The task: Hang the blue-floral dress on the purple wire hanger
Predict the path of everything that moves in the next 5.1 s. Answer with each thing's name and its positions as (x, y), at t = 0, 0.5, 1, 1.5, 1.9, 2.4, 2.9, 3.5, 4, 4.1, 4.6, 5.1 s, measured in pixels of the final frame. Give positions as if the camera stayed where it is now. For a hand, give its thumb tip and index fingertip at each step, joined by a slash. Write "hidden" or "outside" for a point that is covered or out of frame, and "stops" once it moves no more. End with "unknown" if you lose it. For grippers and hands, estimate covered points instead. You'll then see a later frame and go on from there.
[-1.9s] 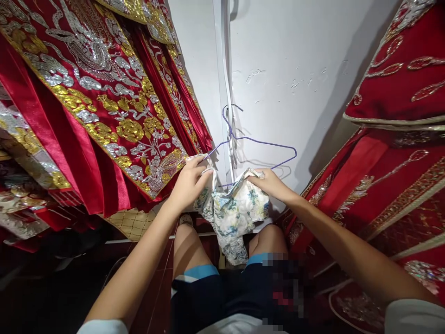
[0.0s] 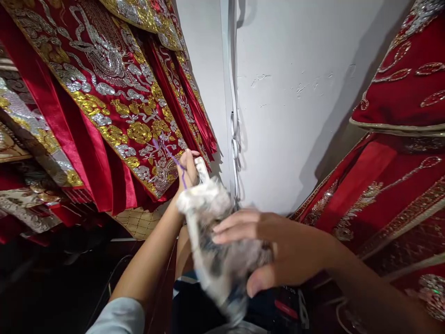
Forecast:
white blue-floral dress: (221, 249) (198, 253) (234, 197) (227, 201) (224, 198) (235, 195) (229, 196) (235, 198) (248, 198) (247, 201) (247, 243) (244, 229)
purple wire hanger: (184, 178) (189, 221) (229, 149) (233, 155) stops
left hand: (189, 147)/(199, 156) (212, 167)/(218, 171) (207, 201)/(209, 197) (218, 226)/(215, 218) (215, 228)/(211, 221) (240, 222)/(240, 227) (242, 228)/(246, 229) (193, 147)/(196, 149) unknown
right hand: (249, 289)/(216, 242) (271, 182)/(268, 189) (303, 154)/(303, 156) (246, 206)/(249, 215) (241, 206)/(243, 217) (239, 215)/(240, 224) (245, 151)/(244, 158) (237, 187)/(240, 194) (253, 210)/(254, 217) (261, 215)/(264, 224) (243, 236)/(244, 233) (254, 182)/(257, 178)

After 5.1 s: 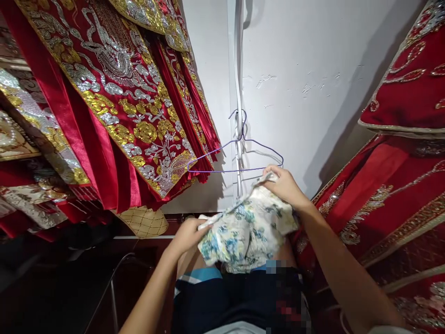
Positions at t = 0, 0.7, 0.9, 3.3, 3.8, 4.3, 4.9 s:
white blue-floral dress: (247, 230) (235, 206) (234, 208) (173, 238) (227, 205) (234, 207) (239, 197)
purple wire hanger: (238, 156) (250, 155) (252, 154) hidden hidden (239, 161) (239, 161)
left hand: (215, 226)/(208, 236) (206, 163)/(209, 159) (216, 153)/(218, 149) unknown
right hand: (258, 183)/(261, 179) (259, 173)/(269, 182) (257, 179)/(261, 182) (263, 274)/(235, 238) (258, 242)/(242, 249) (248, 231)/(249, 234) (245, 230)/(246, 242)

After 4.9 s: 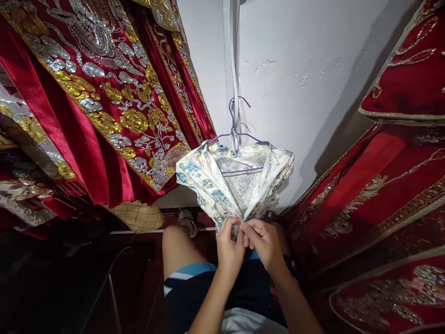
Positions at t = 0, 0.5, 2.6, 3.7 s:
white blue-floral dress: (235, 190) (232, 184) (240, 238) (230, 208)
left hand: (239, 225)/(240, 225) (243, 221)/(245, 226) (239, 207)/(243, 205) (197, 177)/(195, 187)
right hand: (242, 223)/(243, 234) (246, 141)/(246, 151) unknown

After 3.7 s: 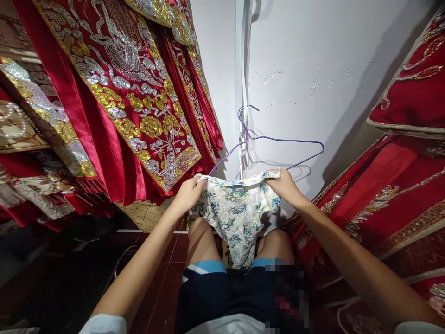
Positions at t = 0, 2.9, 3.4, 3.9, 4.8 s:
white blue-floral dress: (236, 212) (201, 249) (238, 191) (237, 195) (236, 191)
purple wire hanger: (257, 156) hidden (244, 149) (244, 154) (244, 154)
right hand: (265, 181)/(268, 184) (276, 197)/(274, 206) (305, 157)/(298, 161) (282, 209)/(283, 210) (243, 213)/(247, 222)

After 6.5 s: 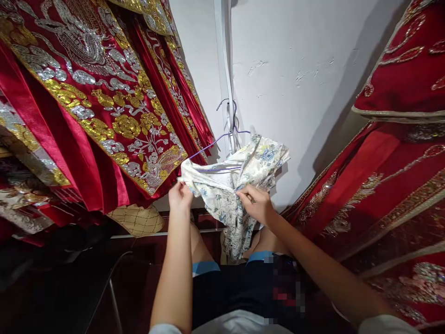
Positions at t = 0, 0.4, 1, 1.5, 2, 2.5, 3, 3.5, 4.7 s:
white blue-floral dress: (236, 190) (248, 203) (250, 248) (241, 214) (226, 208) (232, 206) (229, 206) (235, 203) (247, 190)
purple wire hanger: (229, 148) (229, 148) (229, 148) (229, 148) (229, 148) (249, 151) (248, 152) (242, 147) (236, 140)
left hand: (182, 179)/(181, 177) (211, 203)/(211, 202) (252, 220)/(258, 215) (203, 220)/(204, 221) (183, 189)/(186, 199) (194, 153)/(201, 149) (201, 152)/(208, 152) (209, 153)/(214, 153) (193, 169)/(193, 165)
right hand: (240, 193)/(240, 200) (267, 207)/(272, 218) (248, 238)/(242, 235) (261, 174)/(259, 169) (248, 171)/(247, 174) (256, 174)/(259, 179) (257, 177)/(260, 181) (270, 161)/(286, 140) (309, 149)/(284, 149)

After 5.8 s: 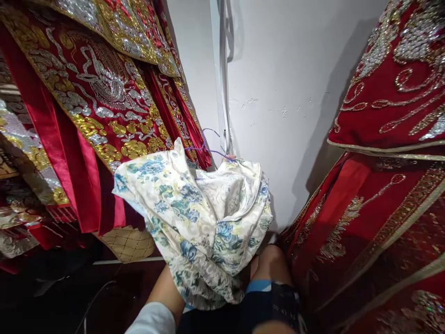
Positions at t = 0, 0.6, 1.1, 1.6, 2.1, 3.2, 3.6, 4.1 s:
white blue-floral dress: hidden hidden (220, 215) (227, 207) (227, 207) (231, 207) (238, 226) (235, 263)

